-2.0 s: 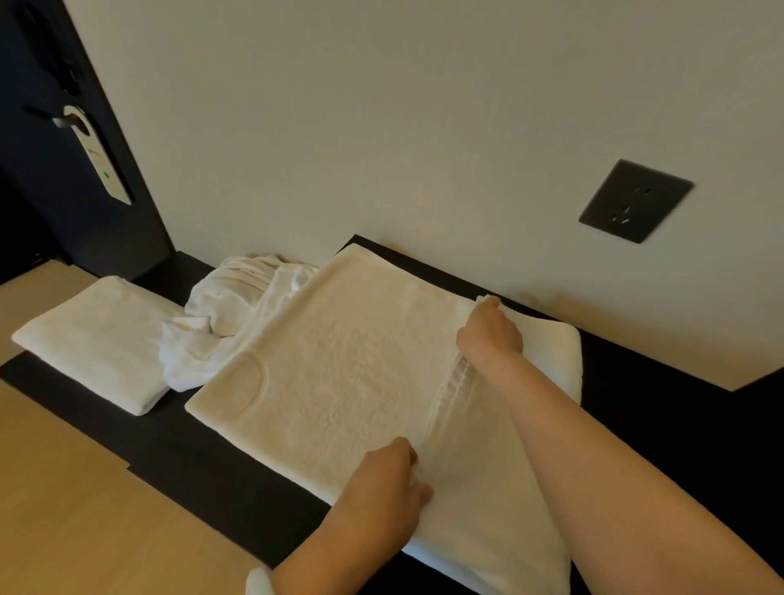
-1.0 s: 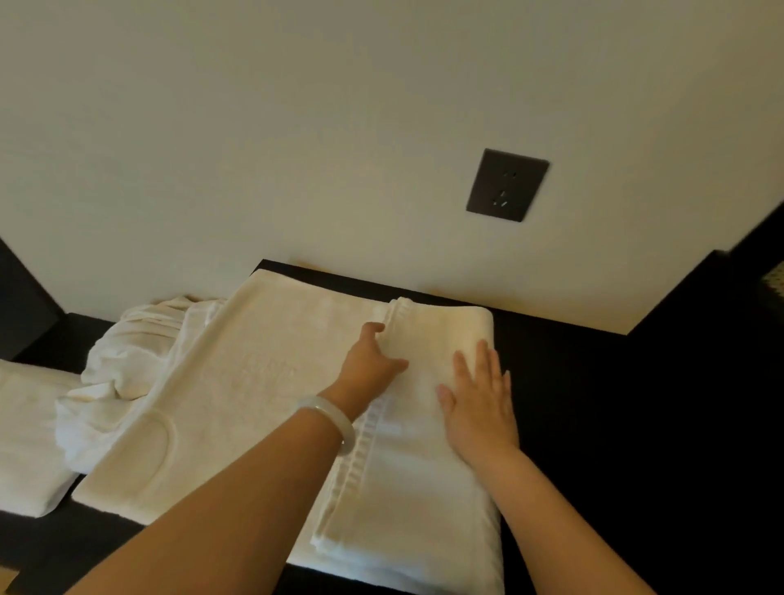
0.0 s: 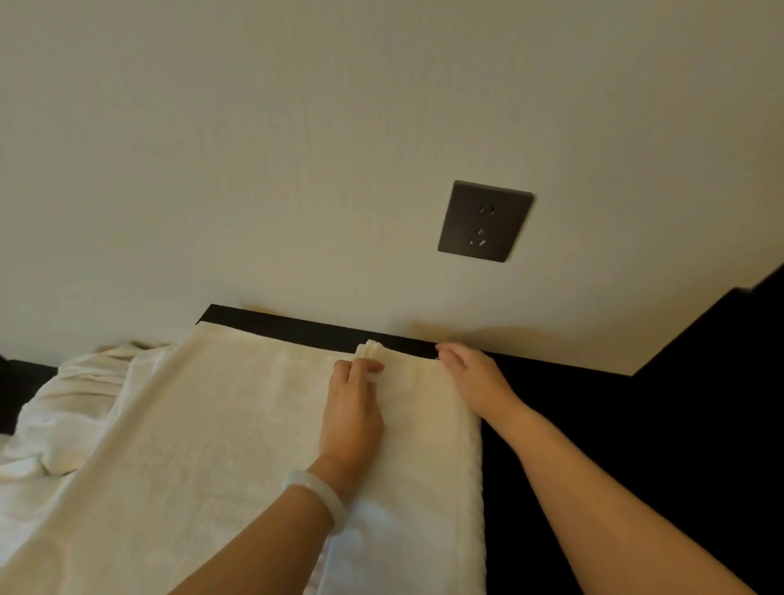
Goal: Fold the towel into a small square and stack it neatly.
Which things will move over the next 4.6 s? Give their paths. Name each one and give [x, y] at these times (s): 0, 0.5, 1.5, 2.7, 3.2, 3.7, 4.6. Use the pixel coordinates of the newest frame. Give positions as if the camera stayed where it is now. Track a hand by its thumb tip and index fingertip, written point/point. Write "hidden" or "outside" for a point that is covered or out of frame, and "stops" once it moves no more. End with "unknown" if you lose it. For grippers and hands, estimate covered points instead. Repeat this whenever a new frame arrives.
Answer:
large white bath towel: [288, 460] [285, 464] [278, 470] [258, 508] [250, 523] [252, 531] [251, 517]
left hand: [367, 381]/[377, 366] [362, 383]/[382, 373] [373, 379]/[374, 353] [326, 577]/[299, 560] outside outside outside/[365, 509]
right hand: [441, 353]/[434, 349] [392, 338]/[416, 376] [431, 385]/[448, 354] outside/[449, 530] outside outside outside/[468, 586]

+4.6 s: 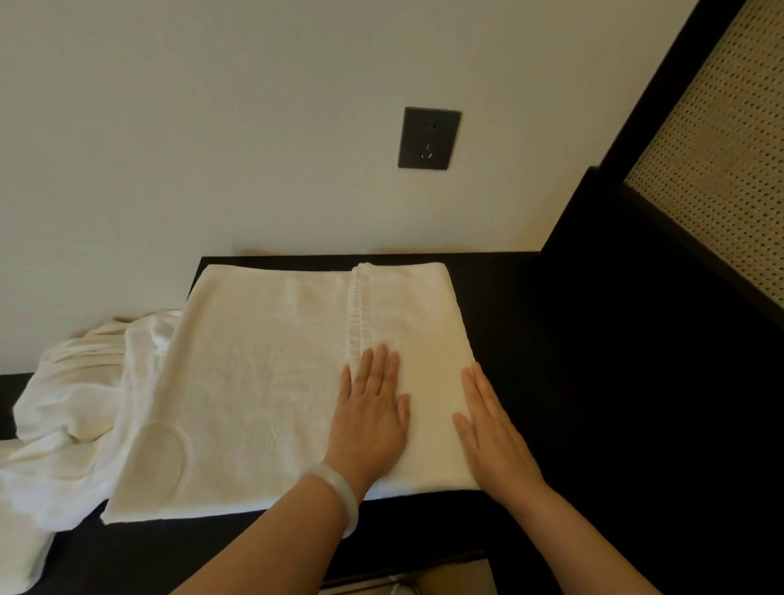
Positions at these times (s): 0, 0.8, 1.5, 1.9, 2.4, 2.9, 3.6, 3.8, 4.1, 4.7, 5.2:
large white bath towel: [312, 374] [317, 371] [317, 371] [317, 371] [317, 371] [326, 378] [386, 385] [401, 366] [405, 373] [361, 408] [372, 410]
left hand: [405, 392]/[393, 345] [406, 327]/[399, 300] [394, 331]/[382, 298] [376, 334]/[362, 303] [217, 395]/[191, 361] [191, 398]/[152, 411] [389, 339]/[376, 314] [480, 395]/[463, 377] [395, 382]/[394, 348] [462, 451]/[453, 430] [264, 381]/[242, 368]
right hand: [454, 410]/[469, 365] [405, 354]/[419, 318] [412, 278]/[426, 258] [394, 338]/[405, 308] [369, 372]/[378, 329] [367, 372]/[380, 330] [437, 316]/[427, 315] [467, 326]/[463, 328] [437, 367]/[458, 347] [384, 349]/[356, 326] [445, 328]/[448, 313]

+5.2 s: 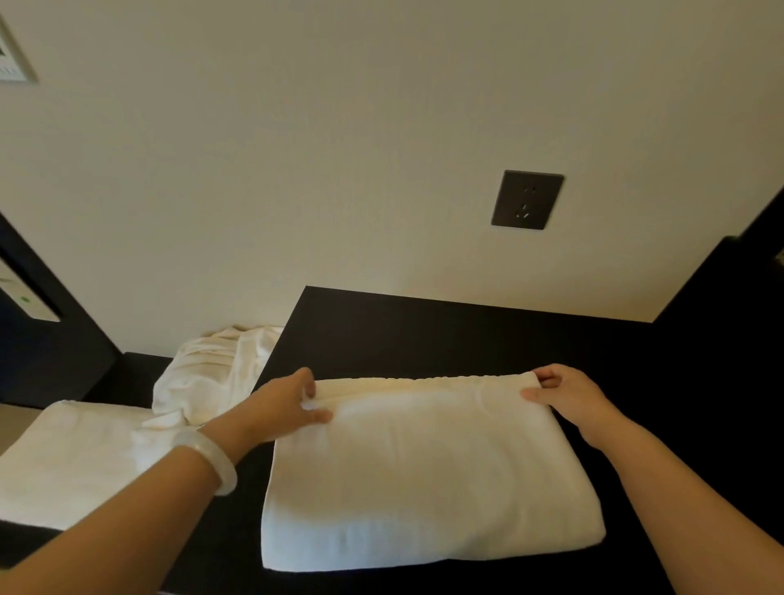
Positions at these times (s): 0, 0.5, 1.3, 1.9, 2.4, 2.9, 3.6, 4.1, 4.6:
large white bath towel: [431, 464] [441, 453] [432, 449] [432, 433] [437, 419] [428, 401] [415, 389] [422, 386] [428, 403]
left hand: [334, 412]/[318, 395] [309, 378]/[298, 367] [308, 367]/[308, 371] [318, 348]/[315, 354] [324, 333]/[325, 338] [301, 392]/[305, 387] [309, 406]/[297, 403] [302, 405]/[292, 413] [375, 361]/[375, 329]
right hand: [520, 394]/[526, 378] [588, 371]/[585, 369] [528, 368]/[527, 375] [530, 359]/[527, 374] [395, 344]/[392, 321] [343, 350]/[355, 325] [317, 340]/[321, 324] [323, 339]/[326, 323] [388, 359]/[396, 333]

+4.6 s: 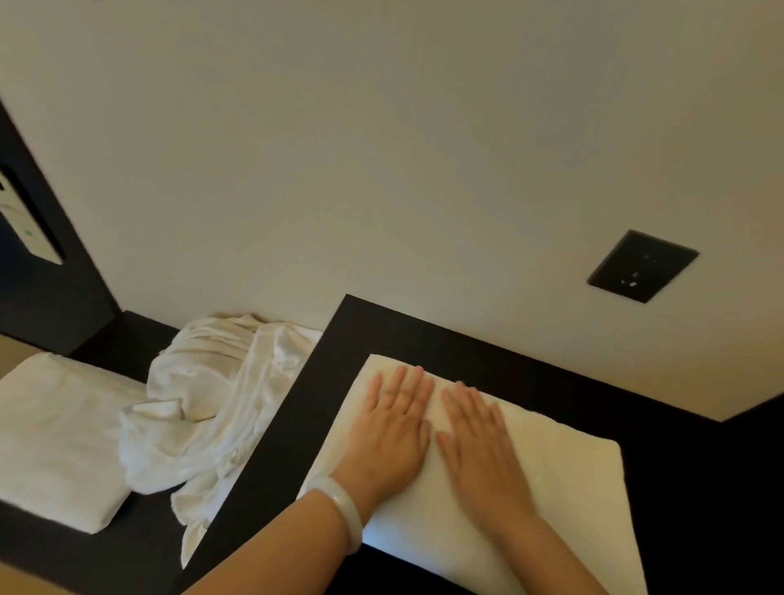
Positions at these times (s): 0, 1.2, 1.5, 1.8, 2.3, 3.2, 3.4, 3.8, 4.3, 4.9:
large white bath towel: [484, 485] [459, 477] [462, 480] [475, 486] [484, 489] [484, 489] [484, 489] [484, 489] [480, 488] [490, 506]
left hand: [428, 418]/[428, 373] [608, 513]/[619, 470] [610, 514]/[618, 469] [610, 500]/[613, 464] [455, 416]/[449, 375] [427, 450]/[426, 408] [379, 419]/[369, 377] [482, 501]/[475, 460] [351, 439]/[329, 422] [356, 450]/[349, 458]
right hand: [446, 421]/[451, 384] [639, 541]/[626, 562] [631, 546]/[628, 573] [635, 512]/[634, 490] [537, 453]/[544, 414] [557, 481]/[570, 438] [590, 487]/[615, 458] [504, 506]/[509, 457] [624, 528]/[619, 527] [608, 495]/[594, 491]

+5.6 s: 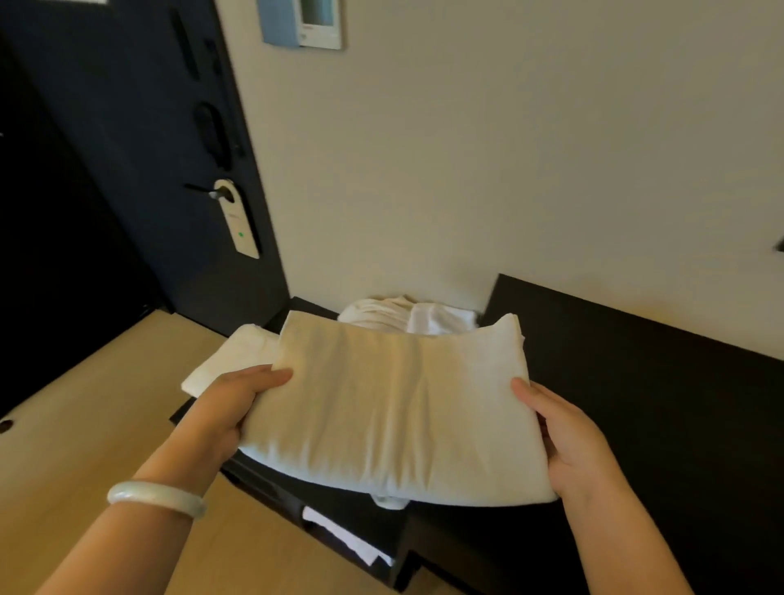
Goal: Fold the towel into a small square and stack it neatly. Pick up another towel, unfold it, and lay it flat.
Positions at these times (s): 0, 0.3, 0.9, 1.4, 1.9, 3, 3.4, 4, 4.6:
large white bath towel: [398, 411] [307, 402] [252, 402] [274, 383] [276, 387] [282, 374] stops
small white hand towel: [441, 320] [441, 320] [441, 320] [441, 320] [441, 320] [441, 320] [418, 351] [425, 267] [657, 303]
left hand: [296, 370]/[295, 369] [206, 356]/[205, 352] [192, 354]/[189, 347] [223, 339]/[224, 342] [214, 343]/[219, 342] [284, 367]/[295, 341] [374, 399]/[382, 370] [402, 243]/[404, 249] [667, 214]/[669, 224]
right hand: [508, 380]/[508, 376] [387, 368]/[393, 371] [307, 398]/[315, 397] [320, 380]/[327, 380] [321, 383]/[332, 387] [338, 367]/[354, 355] [416, 358]/[454, 364] [507, 248]/[500, 240] outside

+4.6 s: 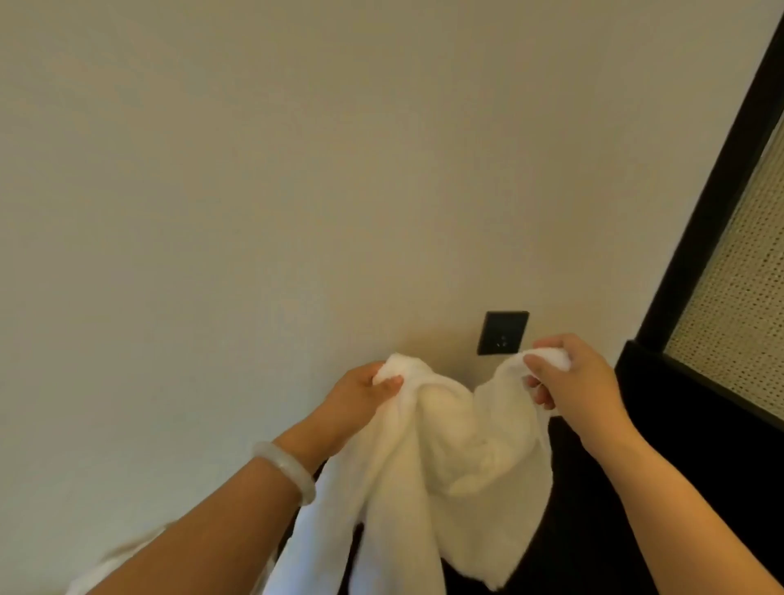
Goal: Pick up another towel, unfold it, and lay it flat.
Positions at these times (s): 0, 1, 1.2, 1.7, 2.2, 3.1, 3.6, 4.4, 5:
small white hand towel: [429, 460] [491, 452] [465, 465] [463, 465] [521, 403] [487, 464] [493, 476] [530, 446] [491, 473]
left hand: [401, 377]/[407, 381] [390, 400]/[376, 399] [440, 478]/[413, 438] [443, 509]/[440, 518] [411, 267]/[417, 277] [423, 460]/[431, 473] [428, 443]/[436, 454] [475, 417]/[479, 420] [523, 493]/[527, 497]
right hand: [526, 351]/[531, 343] [578, 370]/[576, 368] [544, 449]/[561, 415] [567, 508]/[567, 508] [598, 293]/[597, 312] [558, 529]/[568, 534] [551, 514]/[542, 518] [564, 361]/[570, 367] [544, 518]/[541, 501]

